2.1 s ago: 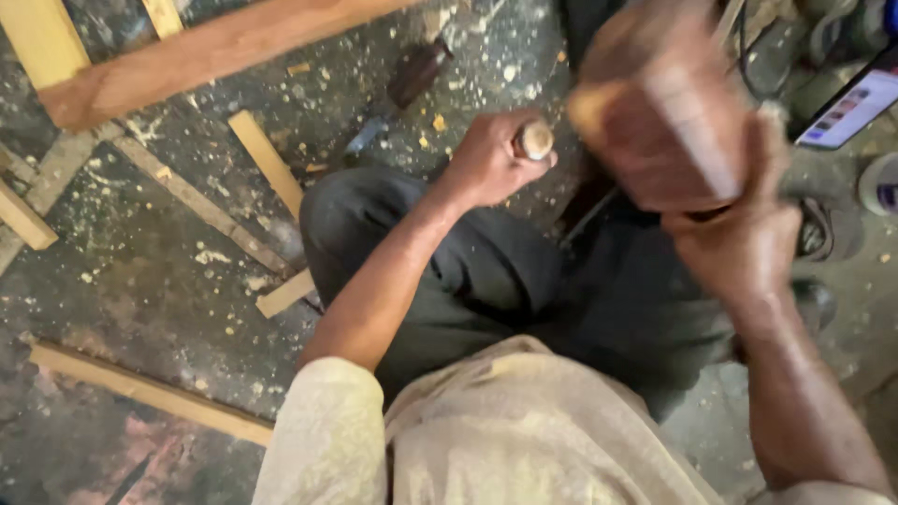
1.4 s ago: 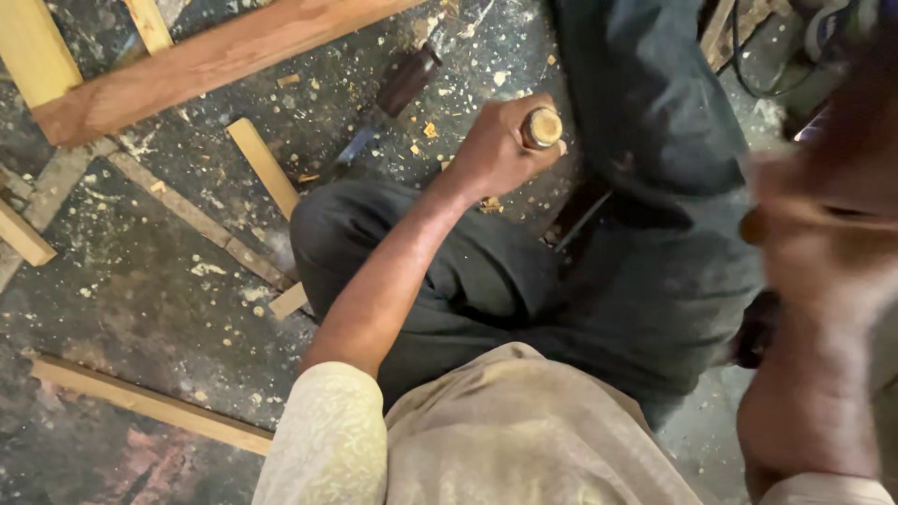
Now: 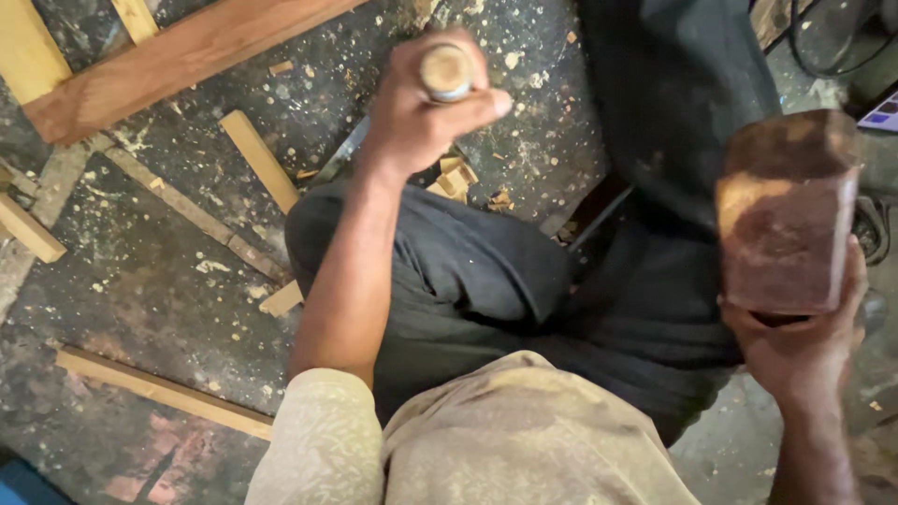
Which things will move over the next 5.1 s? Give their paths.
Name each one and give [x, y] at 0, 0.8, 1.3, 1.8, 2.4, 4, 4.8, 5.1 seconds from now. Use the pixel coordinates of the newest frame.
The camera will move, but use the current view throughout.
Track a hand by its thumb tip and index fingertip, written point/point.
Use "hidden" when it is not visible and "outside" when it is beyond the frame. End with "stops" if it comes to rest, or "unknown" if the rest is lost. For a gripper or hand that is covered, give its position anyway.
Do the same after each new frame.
dark wooden mallet: [786, 217] [833, 187] [828, 187] [831, 182] [831, 185] [490, 66] [575, 70] [575, 70]
chisel with light wooden handle: [445, 76] [471, 155] [458, 140] [456, 141] [460, 142] [524, 135] [629, 113] [632, 104]
thin pale wood strip: [282, 299] [282, 299] [282, 299] [282, 299] [282, 299] [282, 299] [480, 157] [495, 162]
left hand: [502, 106]/[474, 100] [468, 196]/[462, 163] [459, 175]/[442, 166] [459, 177]/[444, 163] [465, 178]/[448, 168] [540, 172]/[507, 106] [346, 231]/[348, 215] [361, 260]/[363, 244]
right hand: [727, 304]/[852, 248] [741, 277]/[825, 242] [746, 274]/[848, 221] [747, 277]/[838, 226] [749, 274]/[838, 233] [519, 165]/[528, 120] [598, 148]/[616, 141] [595, 140]/[613, 132]

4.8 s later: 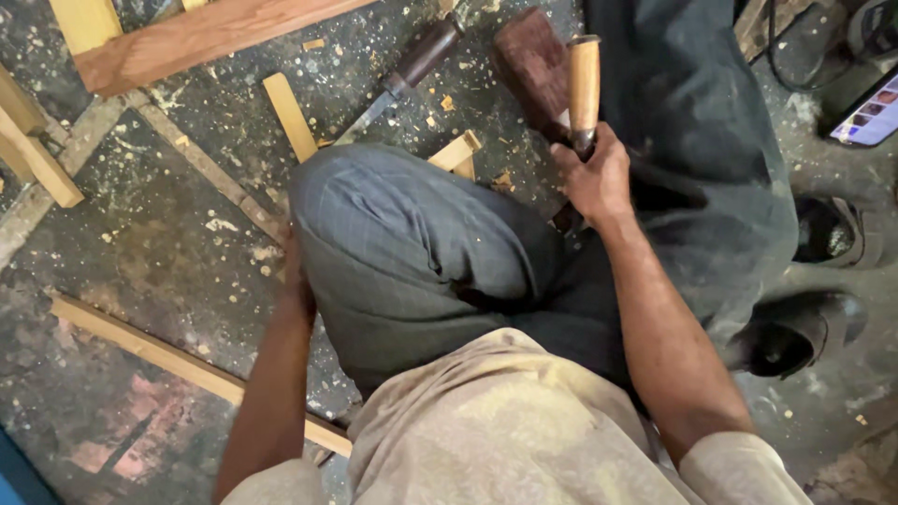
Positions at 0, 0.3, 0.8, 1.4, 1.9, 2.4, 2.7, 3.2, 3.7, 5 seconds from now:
chisel with light wooden handle: [584, 115] [587, 107] [580, 108] [484, 128] [494, 119] [475, 140] [481, 138] [461, 103] [420, 63] [453, 73]
thin pale wood strip: [453, 153] [468, 161] [456, 161] [454, 159] [455, 165] [462, 169] [463, 166] [293, 290] stops
left hand: [323, 217]/[326, 205] [335, 248]/[339, 235] [339, 264]/[337, 238] [332, 256]/[331, 238] [328, 264]/[330, 250] [330, 267]/[335, 253] [330, 253]/[331, 240] [453, 112]/[424, 54] [469, 60]/[445, 62] [517, 75]/[486, 47]
right hand: [557, 145]/[574, 141] [555, 138]/[570, 132] [550, 138]/[565, 131] [464, 175]/[508, 139] [472, 167]/[518, 134] [468, 169]/[494, 148] [471, 173]/[500, 147] [482, 155]/[505, 123] [582, 143]/[619, 107] [566, 160]/[597, 113]

